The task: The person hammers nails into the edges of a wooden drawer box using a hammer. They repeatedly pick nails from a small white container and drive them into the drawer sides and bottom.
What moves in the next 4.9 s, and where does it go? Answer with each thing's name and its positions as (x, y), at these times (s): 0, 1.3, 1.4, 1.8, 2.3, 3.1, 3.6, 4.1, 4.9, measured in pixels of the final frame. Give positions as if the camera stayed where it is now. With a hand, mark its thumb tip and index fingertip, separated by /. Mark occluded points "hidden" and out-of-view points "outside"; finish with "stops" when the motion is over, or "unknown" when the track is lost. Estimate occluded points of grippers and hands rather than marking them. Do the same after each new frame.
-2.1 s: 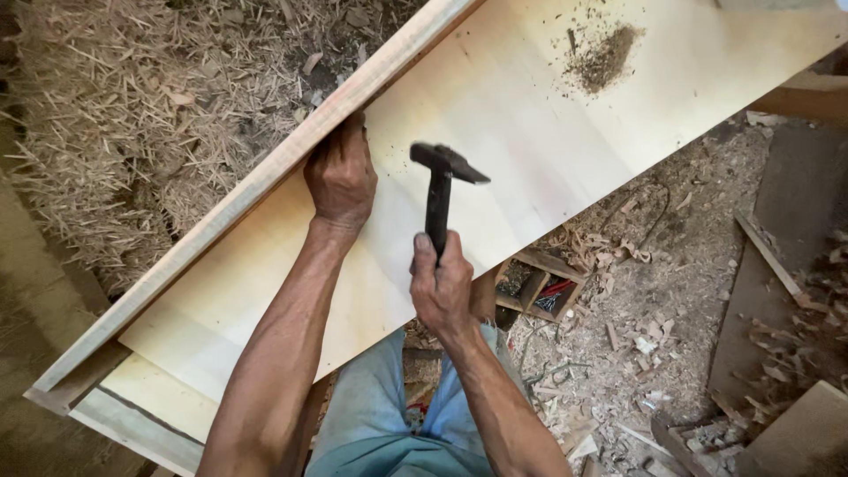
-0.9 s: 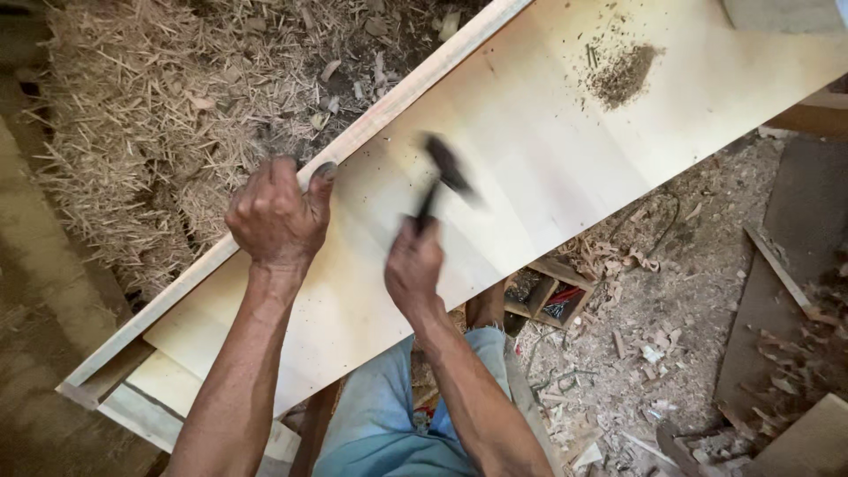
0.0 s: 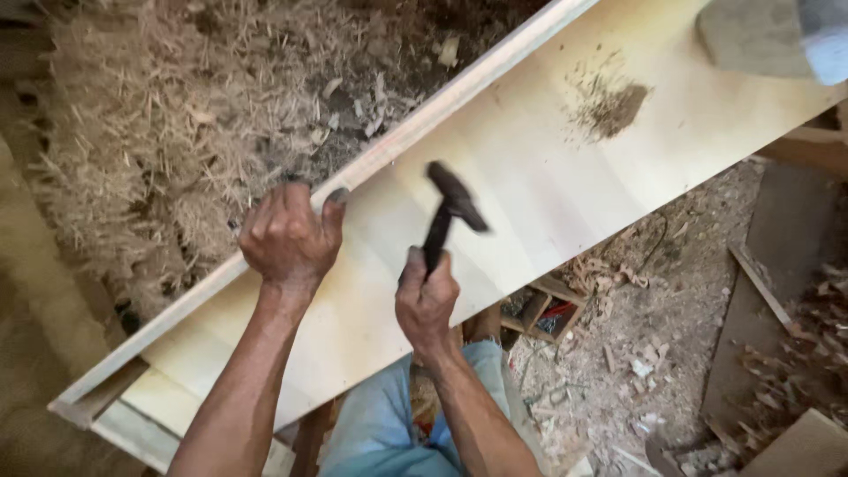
black-handled hammer: (443, 224) (618, 291) (616, 287) (627, 270) (491, 309) (359, 259) (356, 257) (381, 300) (328, 274)
left hand: (339, 199)/(307, 208) (567, 95)/(551, 85) (556, 94)/(548, 84) (537, 138)/(534, 126) (314, 239)/(313, 232) (312, 227)/(305, 211) (289, 266)/(280, 257) (286, 270)/(283, 262) (283, 271)/(278, 260)
right hand: (406, 247)/(409, 254) (601, 313)/(594, 317) (600, 311)/(594, 317) (605, 295)/(600, 303) (468, 335)/(468, 346) (349, 295)/(356, 304) (336, 296)/(338, 304) (339, 301)/(334, 312) (327, 297)/(327, 307)

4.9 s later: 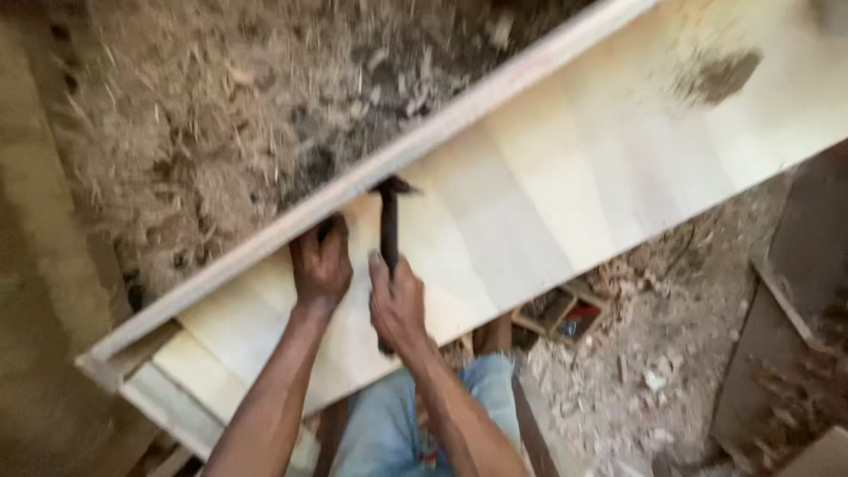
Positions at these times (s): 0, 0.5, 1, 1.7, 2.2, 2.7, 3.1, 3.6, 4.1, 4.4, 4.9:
black-handled hammer: (390, 235) (434, 262) (647, 308) (708, 271) (527, 307) (394, 329) (352, 294) (326, 280) (353, 327) (356, 326) (291, 299)
left hand: (343, 228)/(339, 215) (339, 224)/(337, 220) (542, 156)/(538, 143) (637, 103)/(641, 85) (323, 249)/(320, 245) (299, 236)/(292, 226) (301, 238)/(291, 227) (295, 249)/(290, 237) (230, 247)/(235, 257) (217, 248)/(221, 253) (217, 250)/(224, 256)
right hand: (387, 259)/(385, 271) (412, 294)/(413, 307) (598, 324)/(585, 334) (650, 293)/(636, 309) (503, 323)/(498, 338) (387, 348)/(386, 355) (346, 315)/(348, 323) (332, 309)/(335, 317) (316, 317)/(317, 322) (322, 320)/(319, 332) (304, 322)/(313, 327)

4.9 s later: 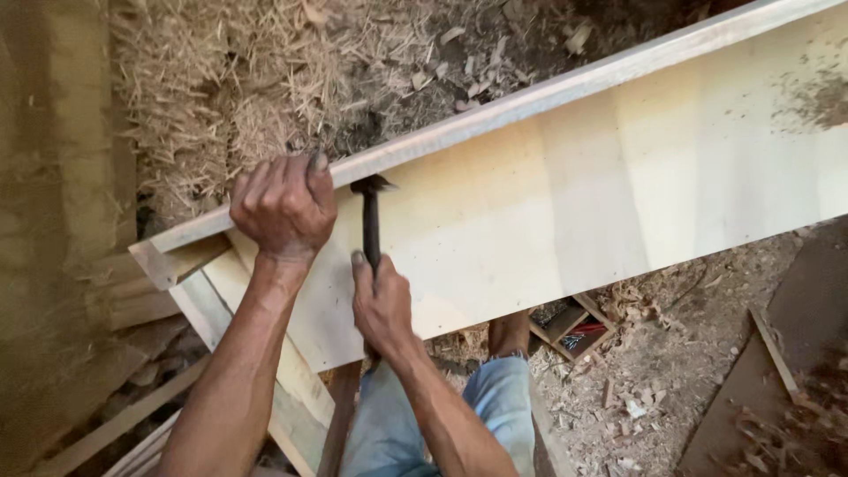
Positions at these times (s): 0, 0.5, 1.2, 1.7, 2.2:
black-handled hammer: (371, 232) (394, 234) (524, 235) stops
left hand: (315, 158)/(309, 171) (303, 160)/(301, 172) (615, 73)/(538, 88) (604, 85)/(523, 89) (598, 89)/(528, 87)
right hand: (363, 265)/(366, 275) (370, 260)/(381, 270) (609, 198)/(614, 188) (693, 84)/(696, 58) (663, 75)/(678, 64)

